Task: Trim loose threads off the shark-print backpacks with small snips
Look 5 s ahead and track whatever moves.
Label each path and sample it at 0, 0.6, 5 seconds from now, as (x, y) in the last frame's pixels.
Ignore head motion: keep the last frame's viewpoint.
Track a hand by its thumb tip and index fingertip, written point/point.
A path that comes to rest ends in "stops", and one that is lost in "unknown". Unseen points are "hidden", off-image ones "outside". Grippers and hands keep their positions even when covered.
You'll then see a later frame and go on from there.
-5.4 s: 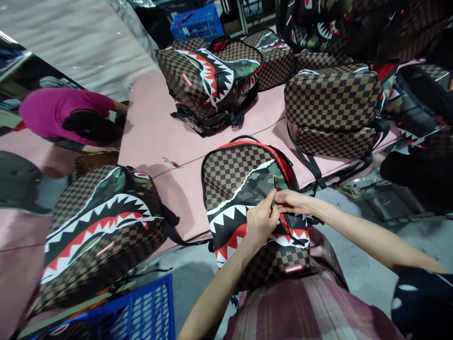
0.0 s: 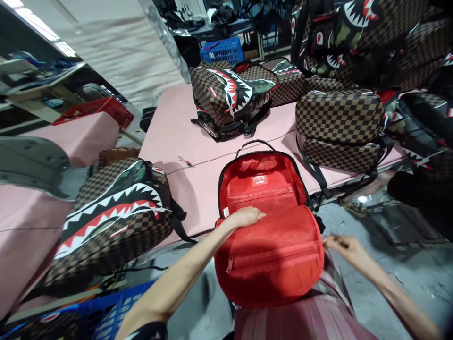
checkered camo shark-print backpack: (268, 227) (268, 226) (285, 216)
small thread snips: (341, 243) (265, 194) (321, 181)
right hand: (325, 242)/(324, 251) (264, 196)/(265, 194) (308, 177)/(306, 182)

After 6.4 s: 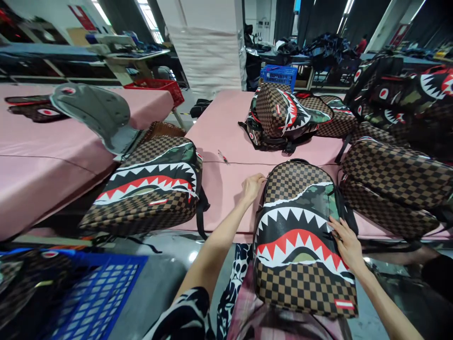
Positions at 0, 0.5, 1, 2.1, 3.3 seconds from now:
checkered camo shark-print backpack: (301, 236) (306, 246) (294, 262) (300, 305) (305, 275)
left hand: (264, 177)/(265, 180) (264, 222)/(259, 231) (294, 219)/(273, 232) (290, 275)/(289, 256) outside
right hand: (335, 238)/(326, 225) (342, 246)/(332, 231) (392, 253)/(374, 242) (314, 309)/(308, 297) outside

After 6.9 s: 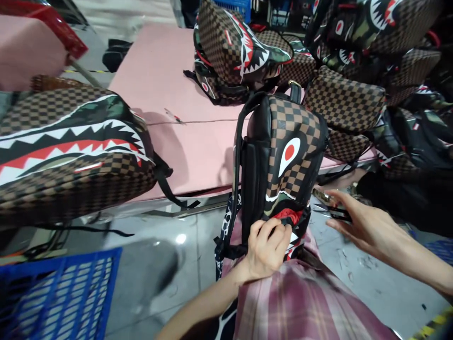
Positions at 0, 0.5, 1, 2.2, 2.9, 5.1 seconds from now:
checkered camo shark-print backpack: (282, 175) (283, 173) (282, 172) (283, 173) (281, 174) (288, 182)
small thread snips: (334, 209) (314, 219) (304, 212) (304, 213) (308, 203) (342, 199)
left hand: (286, 236)/(294, 229) (285, 236)/(292, 229) (284, 235)/(291, 230) (283, 238)/(291, 231) (281, 234)/(289, 229) (226, 160)/(223, 160)
right hand: (330, 218)/(326, 195) (312, 220)/(315, 216) (307, 213)/(309, 214) (305, 214)/(308, 214) (307, 209)/(303, 208) (325, 197)/(301, 186)

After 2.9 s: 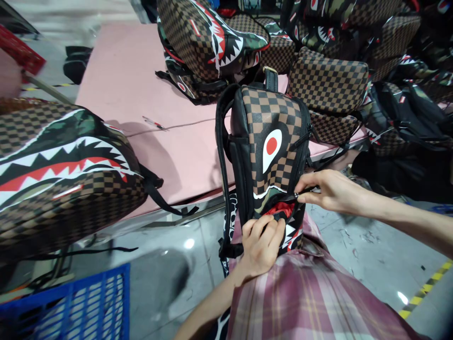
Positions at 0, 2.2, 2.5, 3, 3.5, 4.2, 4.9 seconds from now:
checkered camo shark-print backpack: (270, 168) (279, 175) (259, 184) (260, 184) (261, 184) (266, 177) (270, 169)
small thread snips: (300, 194) (332, 185) (306, 225) (275, 187) (286, 202) (292, 222) (299, 239)
left hand: (277, 228)/(285, 222) (212, 162)/(210, 162) (250, 136)/(249, 130) (263, 169)/(262, 138) (270, 166)/(265, 150) (259, 189)/(274, 222) (280, 212)/(260, 223)
right hand: (300, 200)/(297, 199) (316, 186)/(290, 179) (310, 210)/(275, 225) (285, 181)/(272, 183) (293, 200)/(278, 199) (286, 206)/(282, 213) (295, 213)/(286, 218)

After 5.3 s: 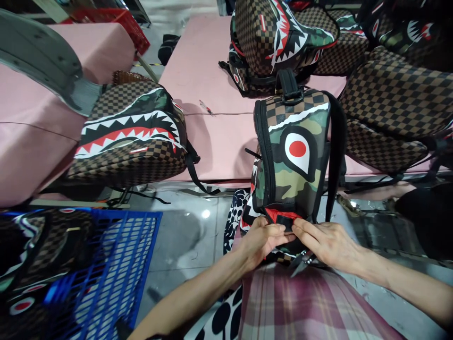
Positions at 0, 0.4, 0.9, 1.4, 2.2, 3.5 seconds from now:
checkered camo shark-print backpack: (294, 178) (279, 180) (277, 188) (279, 188) (284, 183) (337, 92)
small thread snips: (301, 262) (294, 250) hidden hidden hidden hidden
left hand: (287, 228)/(268, 225) (259, 205)/(248, 216) (254, 214)/(250, 209) (257, 204)/(249, 208) (289, 65)/(282, 75) outside
right hand: (309, 234)/(296, 235) (298, 230)/(282, 228) (278, 213)/(275, 216) (288, 210)/(274, 206) (299, 202)/(278, 192) (424, 94)/(382, 59)

